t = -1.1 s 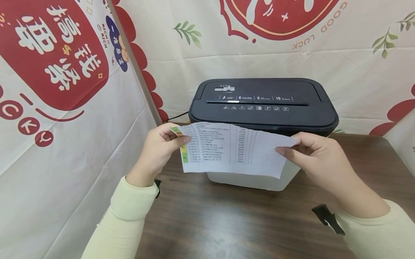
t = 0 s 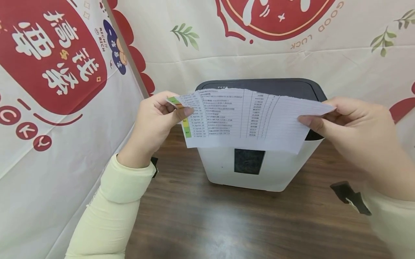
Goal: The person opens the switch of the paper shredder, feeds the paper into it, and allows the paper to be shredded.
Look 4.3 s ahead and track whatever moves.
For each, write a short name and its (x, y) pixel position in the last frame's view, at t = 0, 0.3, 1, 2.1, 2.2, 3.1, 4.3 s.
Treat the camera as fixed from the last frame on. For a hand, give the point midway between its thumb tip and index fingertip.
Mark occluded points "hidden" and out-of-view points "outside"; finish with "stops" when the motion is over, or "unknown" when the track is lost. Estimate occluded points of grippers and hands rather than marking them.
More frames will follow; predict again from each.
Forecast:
printed paper sheet: (245, 120) (250, 108) (255, 84) (255, 82) (255, 82) (255, 85) (254, 91)
left hand: (198, 109) (200, 99) (207, 74) (214, 76) (213, 76) (216, 84) (217, 94)
right hand: (312, 120) (317, 107) (317, 85) (311, 79) (310, 79) (307, 83) (302, 95)

